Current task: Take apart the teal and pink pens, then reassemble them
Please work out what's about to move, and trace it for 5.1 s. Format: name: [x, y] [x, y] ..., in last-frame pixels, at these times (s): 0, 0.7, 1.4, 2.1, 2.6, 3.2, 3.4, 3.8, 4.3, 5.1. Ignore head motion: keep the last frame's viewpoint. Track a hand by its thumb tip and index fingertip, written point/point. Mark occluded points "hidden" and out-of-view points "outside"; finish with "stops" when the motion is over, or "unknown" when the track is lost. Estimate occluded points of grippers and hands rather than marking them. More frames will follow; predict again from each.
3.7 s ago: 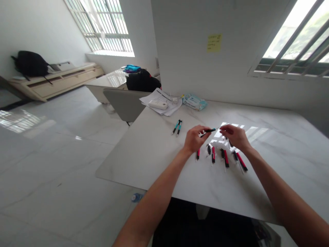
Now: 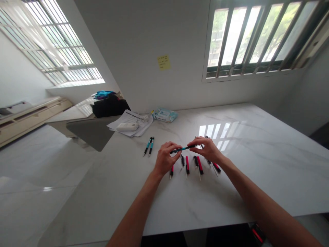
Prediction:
teal pen: [182, 149] [182, 149] [182, 148] [183, 148] [182, 149] [180, 150] [176, 152] [165, 156] [158, 141] [153, 146]
black pen cap with clip: [192, 146] [190, 147] [190, 146] [189, 146] [188, 149] [186, 151] [184, 152] [173, 158] [163, 143] hidden
left hand: [181, 151]/[183, 149] [180, 151]/[183, 150] [181, 151]/[183, 149] [182, 150]/[183, 149] [181, 150]/[182, 149] [174, 146]/[178, 148] [168, 142]/[173, 145] [145, 138]/[154, 138] [132, 143]/[135, 141] [144, 141]/[146, 141]
right hand: [190, 149]/[187, 146] [191, 149]/[191, 146] [190, 149]/[190, 147] [191, 145]/[194, 152] [190, 146]/[194, 155] [188, 150]/[190, 156] [186, 152]/[189, 157] [175, 160]/[176, 162] [162, 143]/[166, 147] [176, 144]/[172, 143]

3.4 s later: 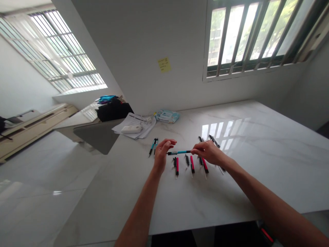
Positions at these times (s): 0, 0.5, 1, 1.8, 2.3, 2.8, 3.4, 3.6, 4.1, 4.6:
teal pen: [180, 152] [170, 156] [162, 142] [158, 147] stops
black pen cap with clip: [189, 152] [178, 158] [167, 144] hidden hidden hidden hidden hidden hidden hidden
white pen with black grip: hidden [201, 142] [201, 142] [201, 141] [201, 140] [183, 145] stops
left hand: [173, 143]/[178, 145] [150, 139]/[159, 139] [138, 145]/[141, 143] [149, 142]/[152, 142] [170, 143]/[172, 144] [185, 146]/[183, 142] [185, 147]/[183, 147] stops
right hand: [191, 152]/[193, 157] [181, 160]/[182, 162] [166, 143]/[170, 148] [180, 145]/[176, 143] [204, 144]/[197, 133] [185, 150]/[179, 140] [199, 135]/[195, 132] [199, 136]/[194, 136] [188, 144]/[187, 139] [188, 145]/[188, 142]

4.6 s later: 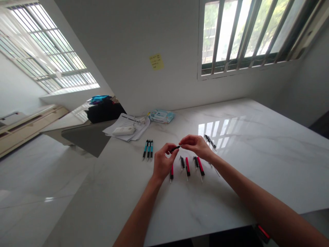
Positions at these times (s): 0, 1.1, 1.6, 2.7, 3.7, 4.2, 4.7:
white pen with black grip: [175, 148] [177, 148] [176, 148] [176, 148] [168, 142] [172, 145] [173, 146]
white pen barrel: hidden hidden hidden hidden [202, 145] [191, 142] [180, 152]
left hand: [179, 149]/[178, 148] [178, 148]/[178, 151] [179, 149]/[175, 148] [179, 149]/[178, 148] [175, 145]/[173, 140] [179, 148]/[178, 144] [179, 148]/[180, 146]
right hand: [181, 147]/[181, 143] [181, 146]/[182, 146] [181, 146]/[181, 146] [181, 147]/[183, 152] [202, 141]/[200, 135] [191, 140]/[189, 133] [182, 146]/[184, 146]

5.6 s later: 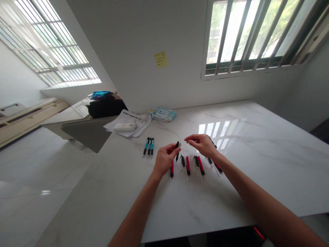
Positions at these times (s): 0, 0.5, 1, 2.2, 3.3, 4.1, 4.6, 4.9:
white pen barrel: [178, 154] hidden hidden hidden [175, 146] hidden hidden hidden
thin pen refill: hidden hidden hidden [198, 141] [175, 133] [184, 139] [185, 140] [184, 144]
left hand: [182, 148]/[182, 145] [182, 149]/[183, 147] [183, 150]/[183, 147] [181, 148]/[181, 145] [177, 144]/[176, 140] [176, 146]/[178, 143] [177, 147]/[179, 144] [182, 148]/[182, 145]
right hand: [188, 141]/[184, 141] [186, 142]/[186, 142] [186, 144]/[185, 143] [204, 142]/[199, 138] [187, 146]/[187, 146] [192, 135]/[191, 133] [191, 138]/[190, 135] [186, 147]/[184, 140]

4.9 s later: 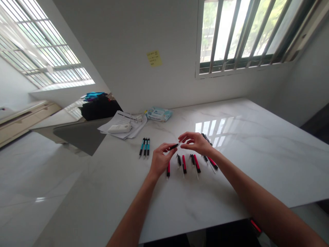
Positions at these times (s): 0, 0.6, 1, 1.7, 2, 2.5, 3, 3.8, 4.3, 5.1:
white pen with black grip: [173, 147] [166, 147] [165, 146] [166, 147] [167, 148] [173, 148] stops
black pen cap with clip: hidden [193, 127] [193, 133] [186, 135] [185, 138] [182, 144] [180, 144] [179, 146] [181, 144] [179, 147]
left hand: [177, 148]/[178, 145] [170, 145]/[172, 143] [169, 145]/[170, 143] [170, 146]/[172, 144] [171, 146]/[173, 144] [174, 148]/[176, 146] [174, 148]/[175, 146] [174, 149]/[175, 147] [174, 148]/[174, 146] [170, 147]/[169, 141]
right hand: [181, 146]/[179, 140] [194, 126]/[189, 123] [186, 134]/[188, 135] [185, 137]/[182, 136] [184, 139]/[182, 137] [181, 146]/[181, 144] [183, 143]/[183, 143] [180, 145]/[182, 145] [180, 146]/[181, 145] [181, 148]/[177, 147]

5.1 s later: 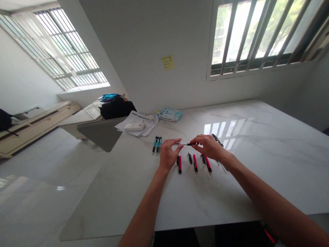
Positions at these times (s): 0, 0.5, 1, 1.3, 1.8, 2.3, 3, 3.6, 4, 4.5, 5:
teal pen: [155, 145] hidden hidden hidden hidden hidden [158, 138] [157, 142] stops
white pen with black grip: [184, 144] [166, 142] stops
black pen cap with clip: [191, 144] [172, 144] hidden hidden hidden hidden hidden hidden hidden hidden hidden
black pen grip section: hidden [215, 137] [215, 137] [215, 137] [215, 137] [214, 135] [214, 130] [198, 138] [190, 138] [193, 139] [194, 141]
left hand: [183, 144]/[182, 139] [152, 138]/[151, 135] [153, 139]/[154, 137] [156, 140]/[150, 136] [165, 145]/[154, 136] [169, 141]/[163, 132] [163, 139]/[163, 137] [200, 138]/[197, 137] [194, 138]/[193, 137] [195, 140]/[196, 138] [197, 142]/[199, 141]
right hand: [194, 145]/[190, 144] [172, 145]/[172, 144] [170, 147]/[170, 145] [210, 134]/[206, 130] [218, 141]/[211, 128] [219, 141]/[211, 128] [217, 134]/[213, 122] [201, 144]/[196, 132] [209, 130]/[208, 127] [204, 137]/[204, 133] [201, 140]/[202, 137]

